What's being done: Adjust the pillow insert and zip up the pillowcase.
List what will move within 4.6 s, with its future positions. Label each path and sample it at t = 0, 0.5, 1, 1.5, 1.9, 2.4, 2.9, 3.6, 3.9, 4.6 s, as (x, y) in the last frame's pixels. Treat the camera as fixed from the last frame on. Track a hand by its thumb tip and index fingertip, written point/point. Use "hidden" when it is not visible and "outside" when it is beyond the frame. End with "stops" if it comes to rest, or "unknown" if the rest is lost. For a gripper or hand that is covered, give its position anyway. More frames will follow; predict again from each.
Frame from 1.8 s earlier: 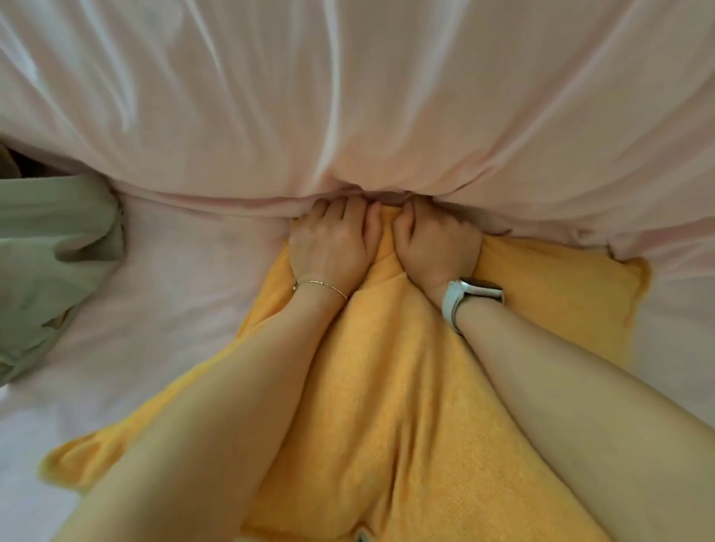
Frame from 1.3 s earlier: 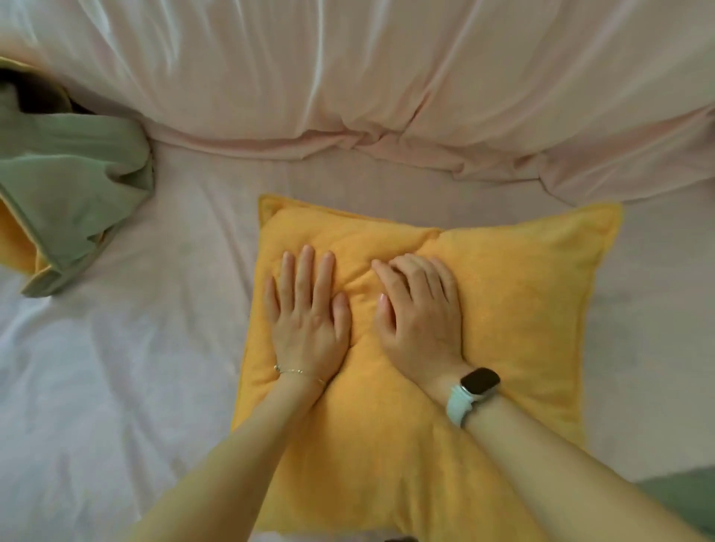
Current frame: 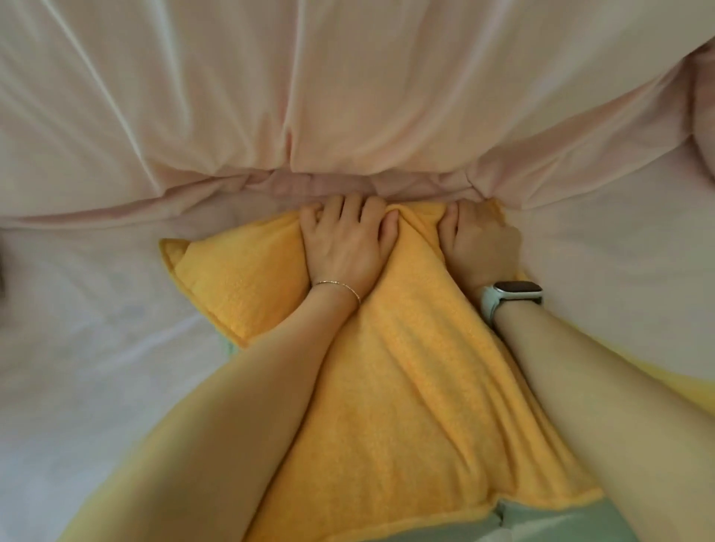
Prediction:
yellow and green cushion: (391, 363) (367, 496) (378, 493) (415, 390) (417, 358) (382, 472) (341, 527) (367, 425) (377, 366) (374, 472)
left hand: (380, 208)/(363, 219) (322, 443)/(316, 379) (415, 395)/(417, 346) (448, 289)/(455, 280) (454, 191)/(432, 203) (390, 400)/(392, 354) (228, 511)/(207, 487) (335, 352)/(309, 316) (330, 255)/(309, 253) (335, 412)/(306, 357)
right hand: (455, 203)/(460, 223) (433, 429)/(444, 378) (459, 405)/(482, 382) (474, 301)/(484, 303) (499, 204)/(497, 218) (440, 431)/(455, 397) (335, 386)/(333, 318) (397, 307)/(411, 277) (398, 214)/(412, 221) (414, 376)/(431, 322)

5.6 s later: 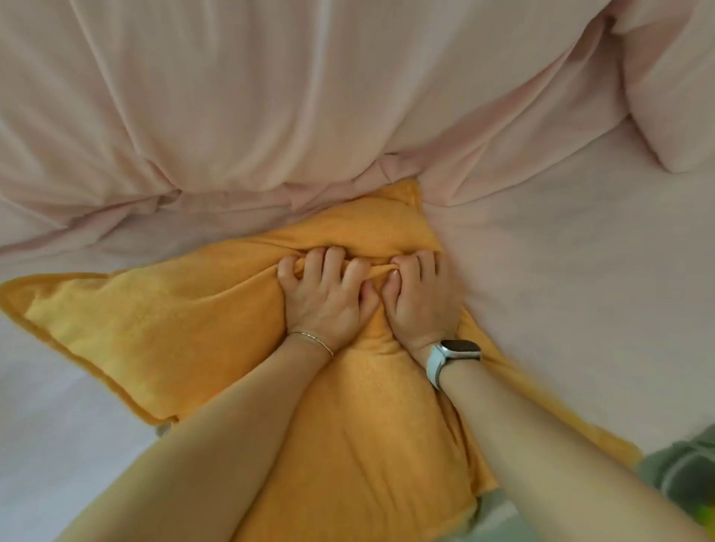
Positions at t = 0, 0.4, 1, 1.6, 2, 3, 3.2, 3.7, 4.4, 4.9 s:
yellow and green cushion: (324, 374) (331, 387) (295, 521) (265, 493) (287, 441) (250, 508) (260, 479) (242, 492) (252, 486) (254, 417)
left hand: (361, 270)/(351, 263) (359, 281)/(344, 278) (181, 485)/(185, 465) (277, 476)/(254, 394) (310, 456)/(277, 403) (73, 443)/(33, 377) (103, 432)/(49, 378) (25, 453)/(22, 402) (107, 407)/(82, 409) (36, 346)/(69, 352)
right hand: (393, 265)/(397, 262) (416, 277)/(410, 274) (431, 417)/(432, 411) (313, 455)/(340, 373) (331, 430)/(345, 378) (123, 357)/(119, 256) (229, 375)/(232, 310) (26, 432)/(27, 360) (149, 461)/(120, 394) (80, 349)/(100, 315)

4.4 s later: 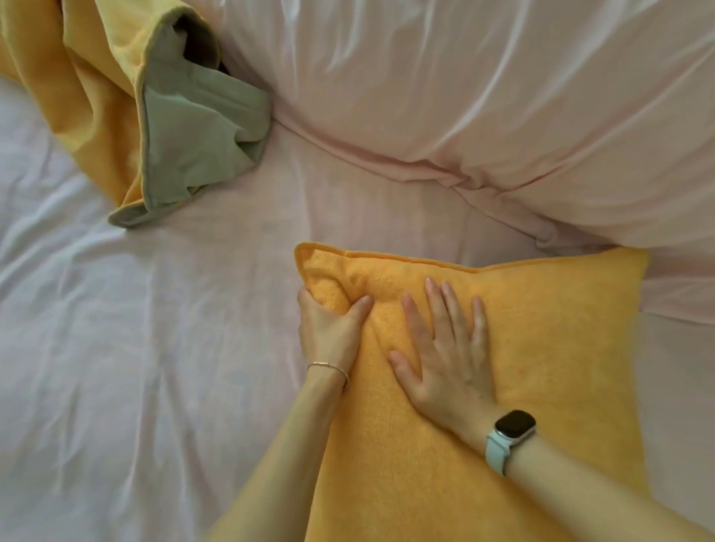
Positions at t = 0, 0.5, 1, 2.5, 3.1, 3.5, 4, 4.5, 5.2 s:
yellow and green cushion: (480, 408) (469, 363) (474, 417) (482, 415) (486, 400) (476, 336) (471, 426) (490, 469) hidden
left hand: (367, 291)/(324, 281) (339, 220)/(321, 237) (489, 295)/(459, 259) (321, 397)/(316, 425) (444, 340)/(431, 293) (438, 239)/(421, 218) (417, 344)/(401, 296) (419, 332)/(348, 302) unknown
right hand: (391, 346)/(405, 287) (386, 241)/(385, 228) (573, 329)/(586, 292) (485, 309)/(472, 276) (544, 328)/(567, 297) (540, 242)/(548, 236) (540, 346)/(563, 312) (637, 367)/(634, 360) unknown

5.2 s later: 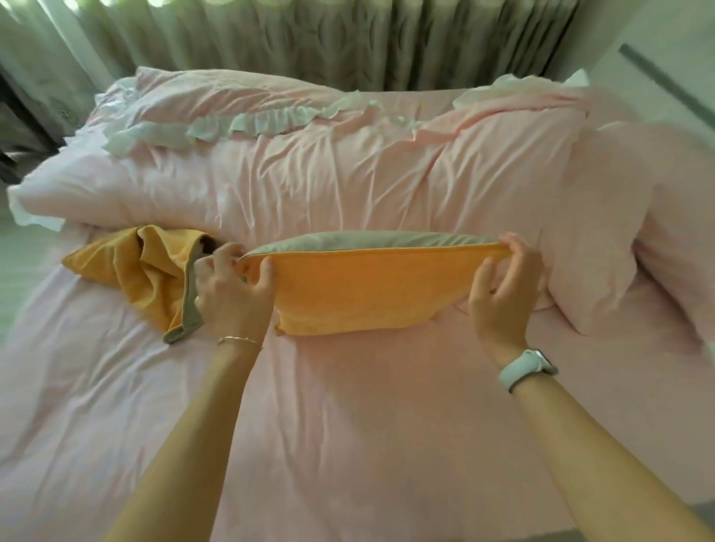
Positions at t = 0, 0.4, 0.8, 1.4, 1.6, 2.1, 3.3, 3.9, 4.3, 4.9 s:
yellow and green cushion: (369, 279) (375, 431) (367, 411) (375, 395) (373, 394) (371, 399) (356, 396) (363, 395) (368, 390) (369, 392)
left hand: (266, 251)/(237, 241) (305, 346)/(299, 338) (349, 430)/(358, 394) (339, 403)/(341, 403) (339, 391)/(338, 394) (314, 405)/(314, 393) (305, 378)/(311, 374) (315, 380)/(298, 381) (303, 369)/(304, 372) (291, 368)/(286, 361)
right hand: (488, 256)/(497, 239) (414, 330)/(410, 319) (394, 410)/(380, 383) (364, 392)/(372, 405) (370, 386)/(373, 392) (428, 390)/(424, 381) (307, 379)/(318, 382) (328, 377)/(330, 383) (398, 357)/(399, 358) (438, 365)/(439, 369)

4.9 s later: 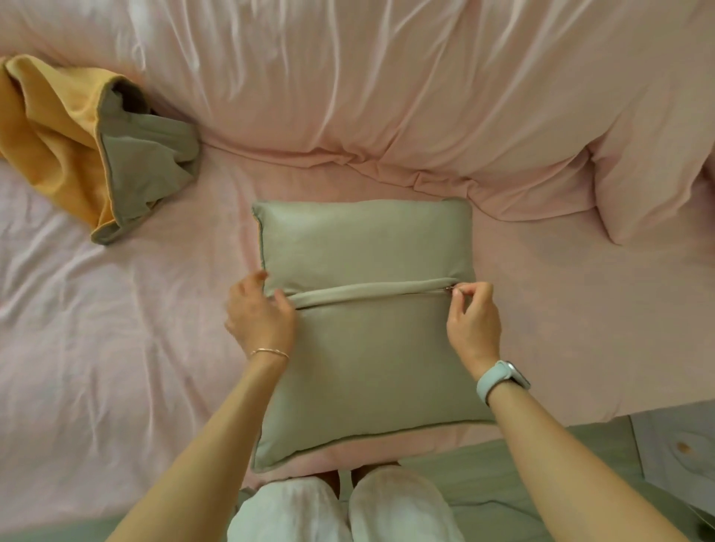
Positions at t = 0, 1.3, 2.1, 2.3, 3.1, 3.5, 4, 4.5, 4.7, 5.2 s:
yellow and green cushion: (372, 318) (380, 314) (367, 298) (373, 301) (374, 322) (375, 324) (380, 323) (392, 327) (391, 333) (374, 308)
left hand: (270, 288)/(263, 277) (357, 208)/(349, 188) (339, 214)/(328, 206) (339, 209)/(330, 200) (347, 262)/(321, 194) (335, 237)/(315, 255) (387, 220)/(365, 185) (452, 263)/(424, 242) (444, 246)/(419, 240) (379, 220)/(357, 201)
right hand: (461, 288)/(461, 292) (394, 201)/(395, 184) (361, 211)/(366, 201) (366, 207)/(368, 188) (371, 260)/(374, 209) (355, 238)/(385, 243) (441, 207)/(455, 188) (449, 258)/(457, 224) (450, 243)/(458, 245) (401, 210)/(402, 222)

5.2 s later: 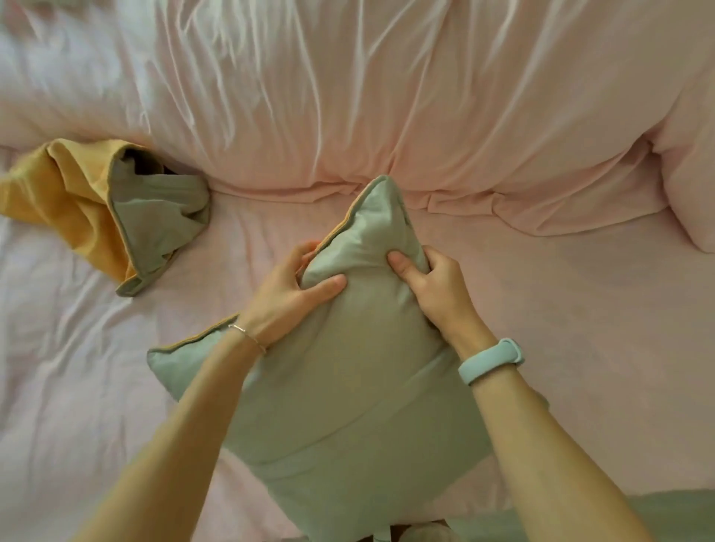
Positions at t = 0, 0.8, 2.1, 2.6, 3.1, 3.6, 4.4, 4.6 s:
yellow and green cushion: (357, 369) (292, 369) (313, 340) (289, 353) (299, 352) (279, 343) (282, 329) (290, 316)
left hand: (346, 275)/(336, 246) (268, 235)/(273, 240) (331, 273)/(300, 239) (174, 289)/(151, 234) (199, 283)/(193, 294) (162, 290)/(192, 276) (211, 248)/(223, 267) (245, 255)/(233, 237)
right hand: (387, 251)/(393, 263) (307, 215)/(329, 241) (318, 227)/(329, 202) (177, 270)/(208, 243) (213, 290)/(236, 262) (157, 287)/(213, 232) (204, 213)/(259, 235) (214, 232)/(213, 224)

